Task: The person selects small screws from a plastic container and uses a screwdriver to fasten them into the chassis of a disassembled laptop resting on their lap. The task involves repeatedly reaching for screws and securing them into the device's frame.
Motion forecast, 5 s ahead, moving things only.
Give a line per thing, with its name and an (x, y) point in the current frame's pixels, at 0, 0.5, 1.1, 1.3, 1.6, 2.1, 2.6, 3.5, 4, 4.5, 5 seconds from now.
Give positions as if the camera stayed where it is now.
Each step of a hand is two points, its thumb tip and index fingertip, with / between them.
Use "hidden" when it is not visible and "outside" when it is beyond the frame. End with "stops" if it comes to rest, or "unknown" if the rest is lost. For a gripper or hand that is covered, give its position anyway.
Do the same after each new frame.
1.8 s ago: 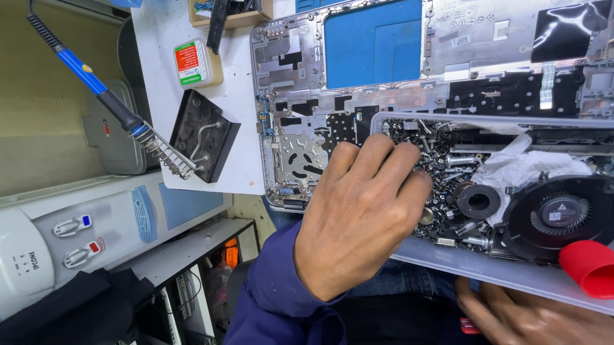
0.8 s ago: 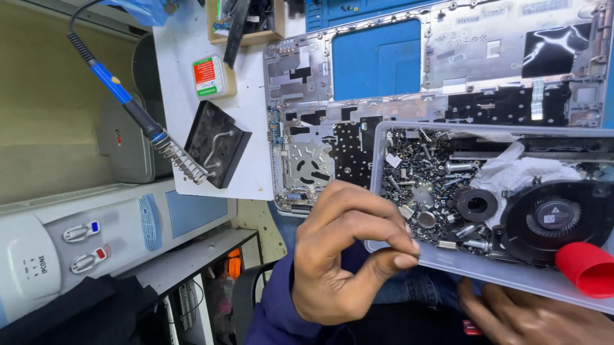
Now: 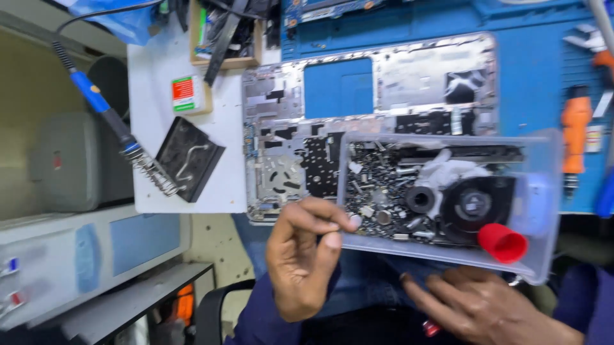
clear plastic container of screws and parts: (446, 199) (441, 189) (454, 180) (572, 123) outside outside outside stops
long red-handled screwdriver: (460, 314) outside (567, 299) outside outside outside (556, 314) (584, 270) (590, 245) (596, 233) outside
tiny metal screw: (340, 232) (365, 293) (372, 338) (379, 340) (397, 340) (423, 309) (482, 269) (490, 282) (500, 211) (485, 204) hidden
left hand: (334, 234)/(328, 236) (364, 292)/(353, 294) (376, 334)/(362, 342) (382, 337)/(368, 343) (395, 336)/(385, 343) (422, 306)/(416, 308) (476, 268)/(474, 271) (494, 284)/(473, 262) (473, 218)/(478, 209) (463, 223)/(474, 206) (464, 222)/(470, 213)
right hand: (438, 296)/(407, 282) (511, 277)/(519, 249) (528, 261)/(536, 251) outside outside outside (488, 283)/(490, 273) (508, 285)/(488, 268) (510, 218)/(504, 211) (504, 213)/(493, 207) outside

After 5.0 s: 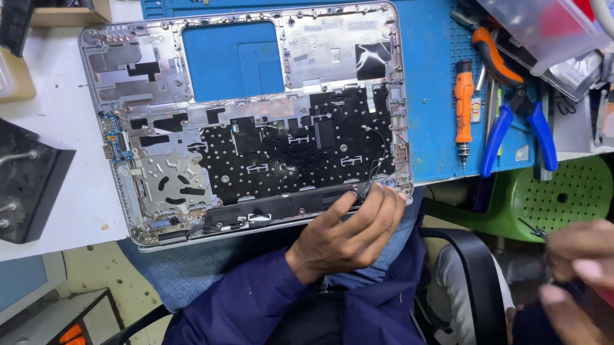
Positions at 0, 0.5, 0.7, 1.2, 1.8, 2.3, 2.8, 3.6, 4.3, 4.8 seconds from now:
long red-handled screwdriver: (566, 254) (575, 269) (567, 252) (583, 256) (574, 244) (578, 249) (568, 240) (568, 237) (562, 234) (584, 231)
left hand: (394, 209)/(396, 198) (403, 216)/(409, 211) (409, 221)/(409, 209) (406, 219)/(408, 207) (406, 216)/(407, 206) (407, 216)/(406, 205) (408, 216)/(407, 206) (406, 220)/(410, 207) (408, 215)/(407, 205) (409, 216)/(405, 209)
right hand: (551, 290)/(582, 262) outside/(608, 272) (524, 302)/(567, 242) (555, 258)/(572, 250) (527, 268)/(572, 234) outside/(535, 232) (503, 256)/(572, 222) (518, 270)/(577, 226) (506, 283)/(573, 225) (550, 271)/(584, 182)

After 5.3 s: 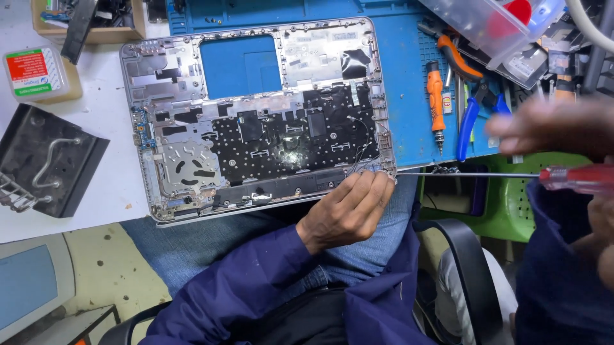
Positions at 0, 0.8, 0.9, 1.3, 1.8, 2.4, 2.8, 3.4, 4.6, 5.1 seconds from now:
clear plastic container of screws and parts: (492, 22) (492, 22) (492, 22) (492, 22) (492, 22) outside outside (335, 92) (349, 95) (349, 95)
long red-handled screwdriver: (537, 176) (531, 192) (528, 194) (540, 196) (549, 257) (499, 15) (514, 37) (451, 140) (450, 212) hidden
left hand: (392, 187)/(389, 181) (389, 185)/(387, 181) (386, 186)/(386, 181) (385, 187)/(387, 185) (400, 228)/(397, 224) (390, 275)/(392, 270) (375, 273)/(380, 268) (384, 235)/(382, 234) (384, 186)/(381, 197) (301, 113)/(303, 120)
right hand: (568, 202)/(525, 135) (532, 208)/(571, 113) (530, 192)/(533, 130) (554, 264)/(582, 193) (563, 222)/(561, 189) (454, 24)/(494, 3) (499, 16)/(514, 37) (387, 132)/(383, 135) (377, 234)/(383, 223) (367, 250)/(375, 233)

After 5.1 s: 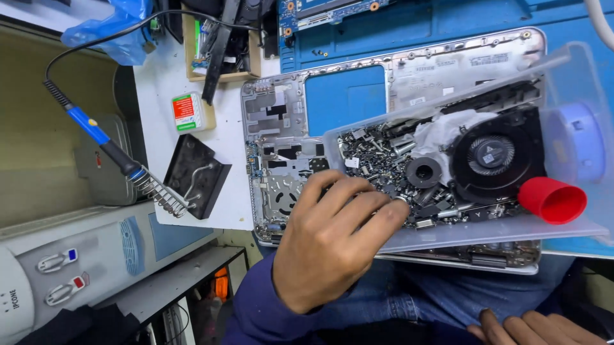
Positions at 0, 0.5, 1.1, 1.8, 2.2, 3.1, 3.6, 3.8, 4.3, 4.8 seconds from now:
long red-handled screwdriver: hidden hidden outside outside outside (597, 333) outside outside outside outside
left hand: (395, 204)/(396, 211) (369, 182)/(388, 186) (377, 190)/(382, 207) (374, 191)/(383, 207) (390, 188)/(397, 193) outside outside outside outside/(485, 344) outside/(465, 340)
right hand: (473, 323)/(490, 308) (477, 318)/(497, 310) (480, 322)/(498, 313) (481, 327)/(498, 313) (483, 330)/(499, 313) (481, 330)/(495, 313) outside outside outside outside

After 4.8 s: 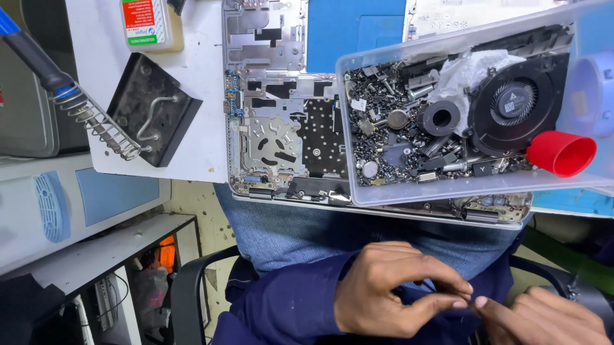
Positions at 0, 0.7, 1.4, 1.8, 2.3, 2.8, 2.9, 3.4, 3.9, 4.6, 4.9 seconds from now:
long red-handled screwdriver: (566, 311) (539, 301) (523, 301) (523, 300) (522, 299) (521, 300) (521, 300) (520, 296) (521, 299) hidden hidden
left hand: (466, 295)/(464, 289) (372, 139)/(370, 166) (378, 125)/(386, 144) (367, 114)/(380, 131) (365, 127)/(381, 129) (368, 129)/(381, 143) (368, 128)/(382, 140) (369, 110)/(388, 124) (391, 125)/(431, 111) (393, 118)/(434, 102) (394, 123)/(431, 115)
right hand: (490, 306)/(476, 297) (464, 299)/(454, 268) (464, 293)/(457, 266) (469, 290)/(459, 264) (467, 291)/(459, 264) (475, 284)/(458, 265) (472, 286)/(458, 263) (480, 282)/(457, 268) (472, 284)/(460, 263) (455, 285)/(457, 263) (468, 276)/(456, 261)

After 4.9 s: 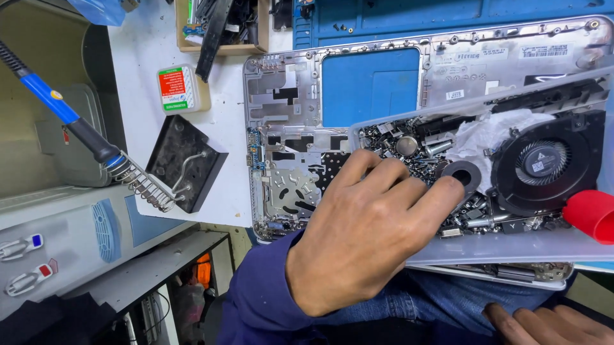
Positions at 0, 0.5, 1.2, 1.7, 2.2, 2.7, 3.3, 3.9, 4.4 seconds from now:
tiny dark screw: hidden hidden hidden outside outside outside outside outside (563, 291)
left hand: (408, 191)/(445, 189) (412, 191)/(410, 215) (401, 207)/(417, 208) outside outside outside (453, 301)/(538, 314) (471, 341)/(541, 328) (513, 330)/(542, 308)
right hand: (504, 332)/(491, 311) (488, 343)/(493, 312) outside/(494, 312) outside/(495, 313) outside outside outside outside (571, 299)/(577, 295)

